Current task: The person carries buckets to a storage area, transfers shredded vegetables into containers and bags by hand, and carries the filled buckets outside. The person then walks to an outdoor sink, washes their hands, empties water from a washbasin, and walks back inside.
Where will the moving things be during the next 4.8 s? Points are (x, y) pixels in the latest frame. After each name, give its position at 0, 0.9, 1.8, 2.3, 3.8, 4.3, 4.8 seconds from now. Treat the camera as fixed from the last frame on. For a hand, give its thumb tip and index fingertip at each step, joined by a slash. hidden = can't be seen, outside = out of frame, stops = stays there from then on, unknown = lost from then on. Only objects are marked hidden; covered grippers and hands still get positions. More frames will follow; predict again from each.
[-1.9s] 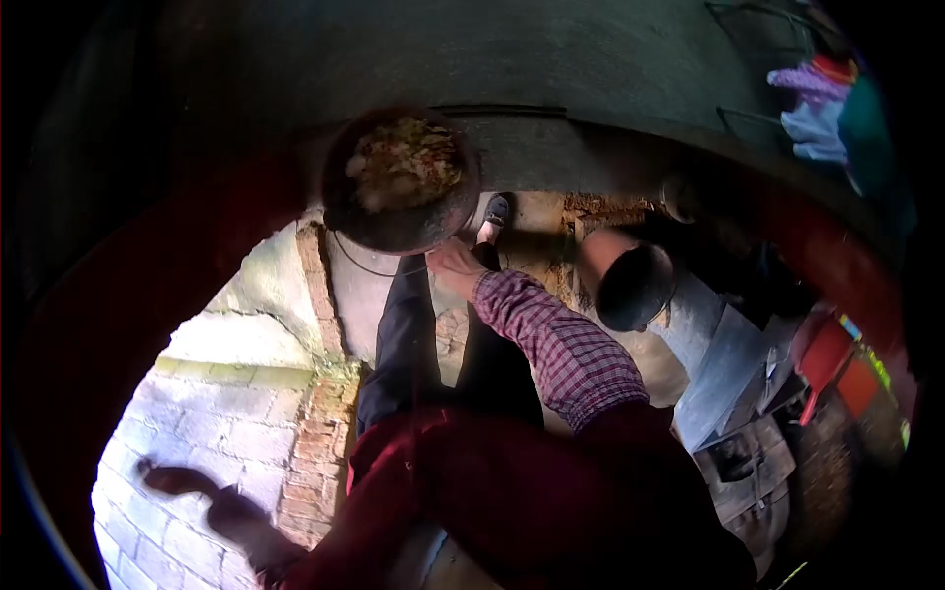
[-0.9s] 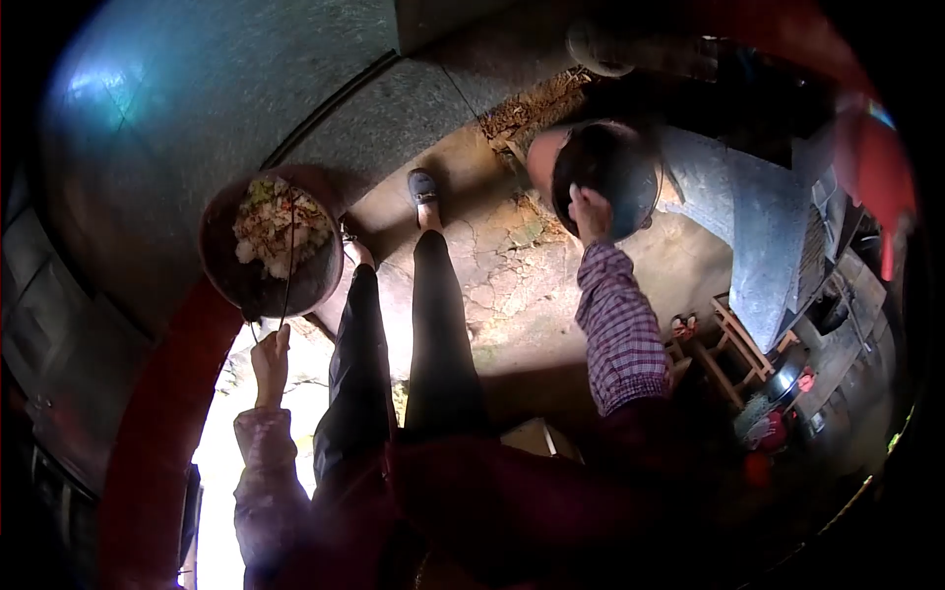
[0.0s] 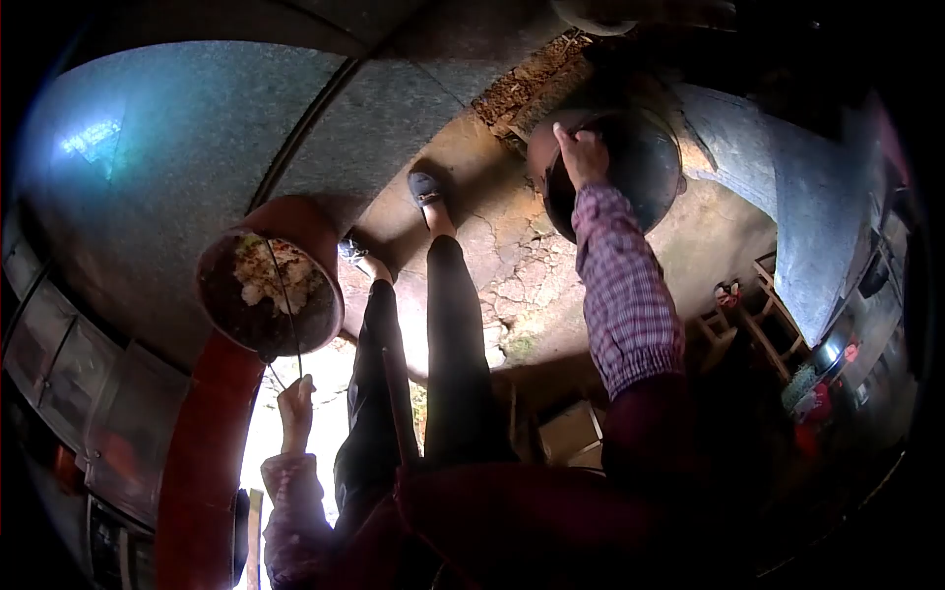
brown bucket with food scraps: (272, 280) (251, 347) (281, 444) (364, 431) (357, 446) (310, 465) (277, 470)
brown bucket with dark interior: (608, 174) (592, 229) (539, 49) (221, 191) (192, 417) hidden hidden
left hand: (306, 378)/(308, 396) (241, 397)/(266, 418) (287, 466)/(306, 450) (391, 447)/(407, 427) (396, 461)/(396, 452) (329, 476)/(324, 469) (293, 479)/(288, 475)
right hand: (563, 128)/(575, 144) (687, 279)/(667, 278) (655, 144)/(629, 154) (189, 297)/(248, 228) (172, 461)/(165, 449) (125, 552)/(118, 545) (153, 511)/(152, 505)

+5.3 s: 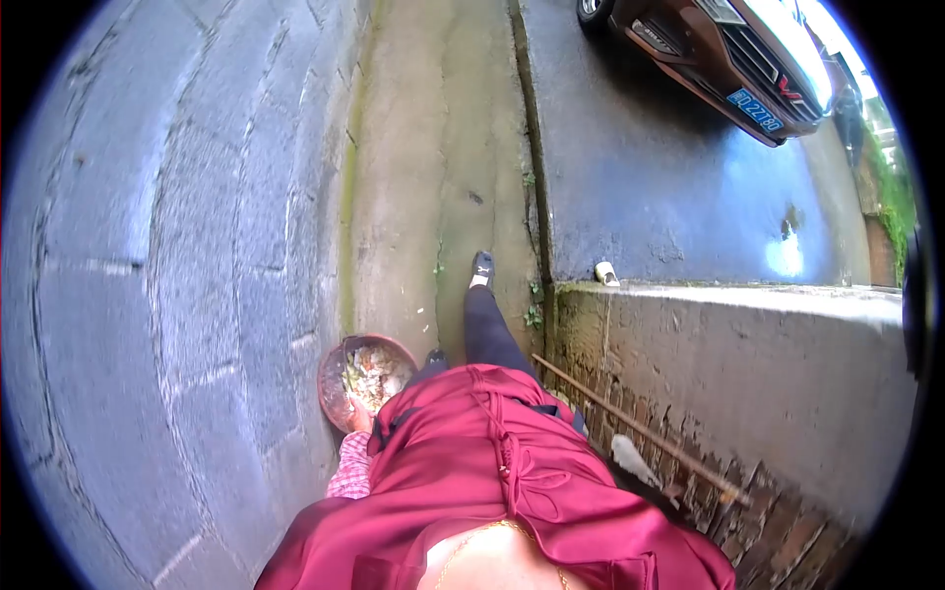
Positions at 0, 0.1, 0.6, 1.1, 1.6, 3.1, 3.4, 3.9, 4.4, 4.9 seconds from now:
brown bucket with food scraps: (368, 379) (368, 355) (389, 201) (410, 53) outside outside outside outside outside outside
brown bucket with dark interior: hidden hidden hidden (587, 120) (569, 31) outside outside outside outside outside
left hand: (342, 412)/(363, 432) (343, 383)/(364, 404) (359, 213)/(382, 239) (386, 51)/(400, 69) outside/(404, 3) outside outside outside outside outside
right hand: (593, 425)/(583, 432) (596, 396)/(585, 404) (613, 241)/(602, 250) (603, 118)/(592, 125) (580, 39)/(573, 45) outside outside outside outside outside

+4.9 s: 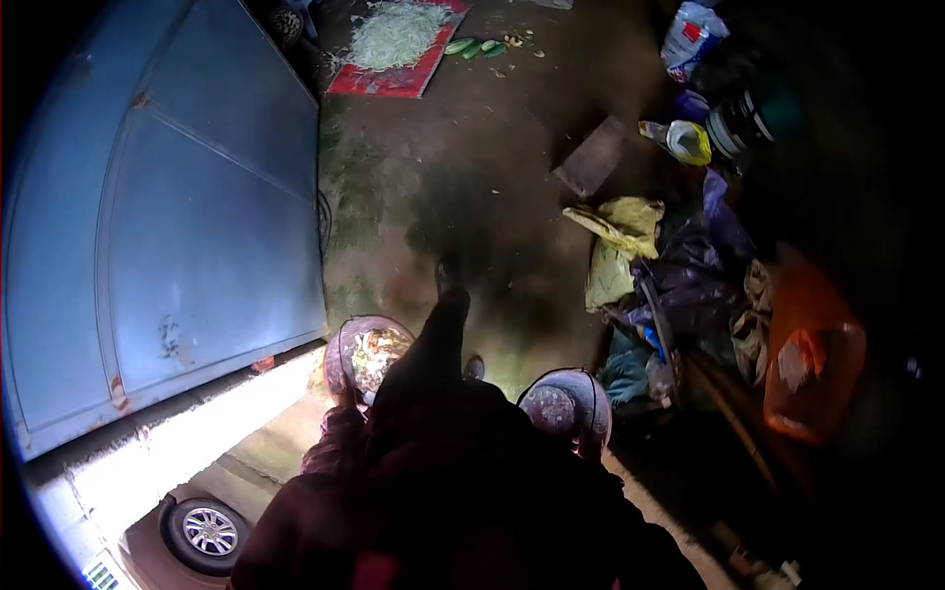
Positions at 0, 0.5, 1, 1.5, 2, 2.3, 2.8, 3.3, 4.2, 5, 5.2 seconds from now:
brown bucket with food scraps: (369, 357) (364, 275) (380, 174) (411, 117) (411, 83) (407, 83) (416, 90) (400, 78) stops
brown bucket with dark interior: (565, 409) (590, 237) (582, 98) (577, 35) outside outside outside outside outside (350, 38) (353, 42)
left hand: (339, 369)/(350, 382) (326, 264)/(342, 284) (353, 152)/(369, 169) (389, 96)/(408, 108) (396, 75)/(418, 79) (393, 77)/(416, 83) (426, 83)/(440, 91) (444, 12)/(444, 20) (387, 7)/(387, 13) (346, 42)/(343, 47) (347, 40)/(344, 44)
right hand: (592, 422)/(580, 427) (619, 255)/(614, 271) (608, 107)/(605, 119) (594, 30)/(594, 39) outside outside outside outside outside (370, 26)/(373, 28) (372, 32)/(376, 36)

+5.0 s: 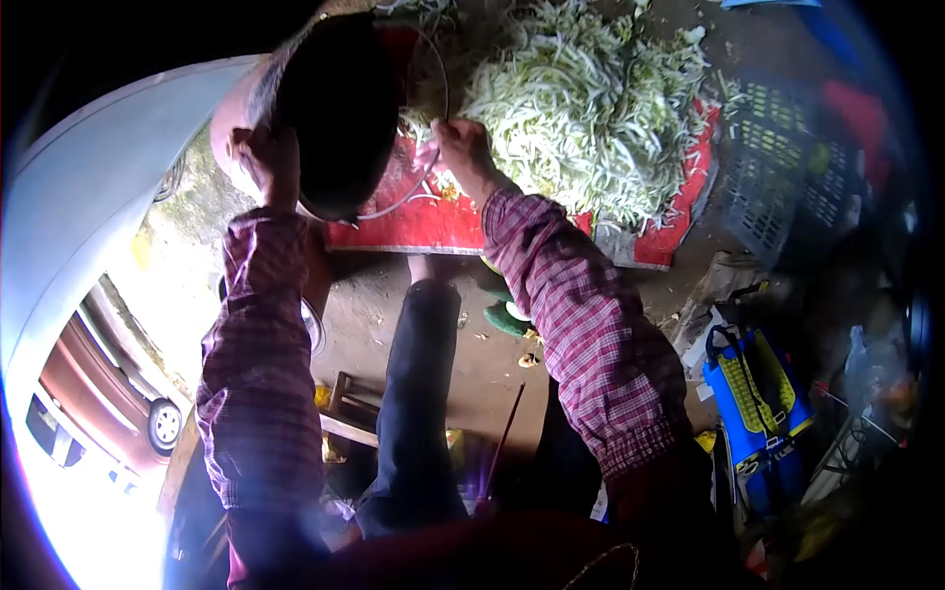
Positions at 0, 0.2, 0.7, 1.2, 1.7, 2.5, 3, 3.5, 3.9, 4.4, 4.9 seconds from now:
brown bucket with dark interior: (317, 118) (343, 107) (417, 111) (489, 127) (503, 129) (510, 135) (509, 134) (487, 108) (474, 109) (513, 120) (526, 110)
pile of shredded vegetables: (583, 115) (583, 115) (583, 115) (583, 115) (583, 115) (577, 157) (591, 153) (587, 132) (565, 145) (575, 145) (610, 141)
left hand: (286, 127)/(263, 136) (331, 96)/(307, 100) (436, 93)/(416, 96) (501, 133)/(477, 143) (495, 129)/(478, 99) (504, 128)/(494, 106) (510, 128)/(495, 107) (504, 98)/(485, 76) (500, 99)/(484, 75) (522, 106)/(508, 84) (527, 101)/(511, 81)
right hand: (434, 122)/(428, 135) (457, 109)/(451, 119) (548, 120)/(530, 129) (523, 160)/(526, 149) (581, 161)/(576, 148) (629, 166)/(636, 159) (499, 165)/(493, 155) (627, 42)/(633, 36) (608, 52)/(609, 44) (531, 115)/(532, 108) (563, 86)/(555, 87)

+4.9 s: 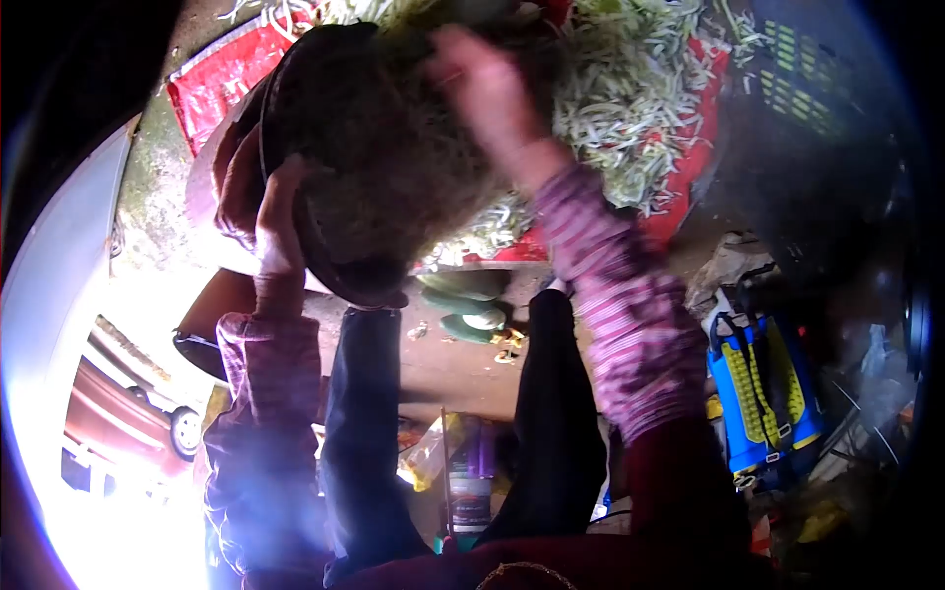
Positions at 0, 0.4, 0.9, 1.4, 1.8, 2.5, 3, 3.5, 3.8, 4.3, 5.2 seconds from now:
brown bucket with dark interior: (317, 162) (353, 153) (352, 167) (348, 170) (354, 175) (304, 198) (264, 224) (226, 256) (194, 316) (187, 338) (326, 491)
pile of shredded vegetables: (546, 125) (542, 133) (507, 146) (518, 155) (516, 159) (468, 134) (465, 127) (468, 88) stops
left hand: (306, 153)/(286, 116) (294, 156)/(273, 121) (319, 138)/(294, 110) (313, 168)/(285, 125) (312, 164)/(285, 127) (307, 183)/(275, 148) (272, 254)/(234, 217) (165, 318)/(167, 338) (164, 355)/(177, 363) (175, 391)/(207, 391) (291, 528)/(316, 531)
right hand: (431, 60)/(425, 62) (653, 14)/(665, 16) (474, 116)/(481, 102) (355, 188)/(352, 170) (652, 174)/(657, 182) (416, 177)/(418, 164) (310, 239)/(314, 222) (463, 317)/(470, 293) (464, 386)/(462, 374) (474, 463)/(474, 443) (733, 511)/(725, 497)

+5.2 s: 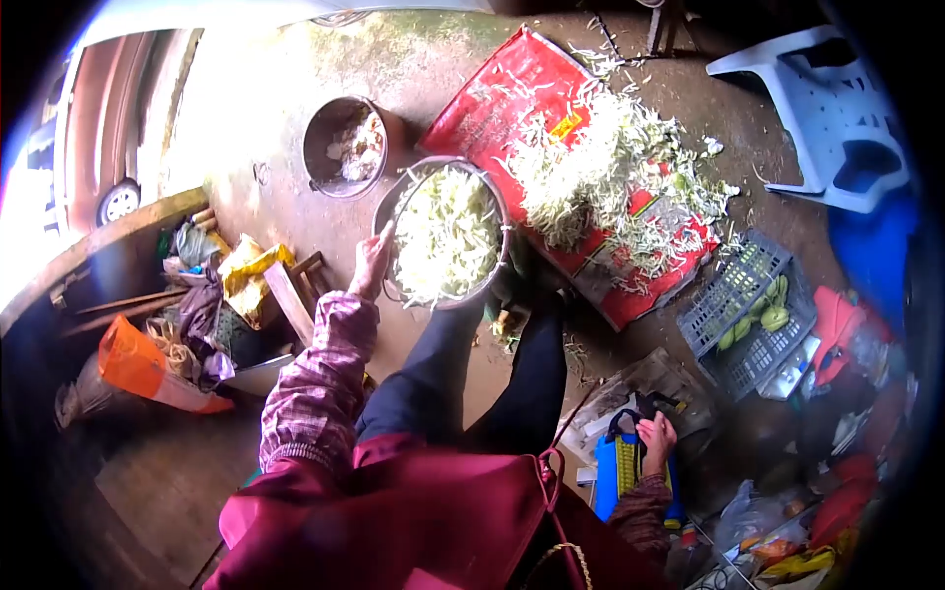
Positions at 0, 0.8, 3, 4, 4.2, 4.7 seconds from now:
brown bucket with dark interior: (443, 232) (387, 249) stops
pile of shredded vegetables: (613, 170) (613, 170) (605, 184) (555, 142) (545, 141) (555, 143)
red woven sack: (576, 174) (576, 174) (574, 202) (576, 168) (575, 175) (569, 183)
left hand: (393, 225)/(394, 250) (353, 261)/(361, 279) (455, 265)/(453, 268) (390, 301)/(393, 308) (394, 302)/(397, 308) (525, 253)/(521, 248)
right hand: (661, 413)/(651, 415) (599, 351)/(598, 353) (649, 241)/(643, 242) (649, 170)/(653, 173) (622, 207)/(625, 212) (583, 201)/(584, 203)

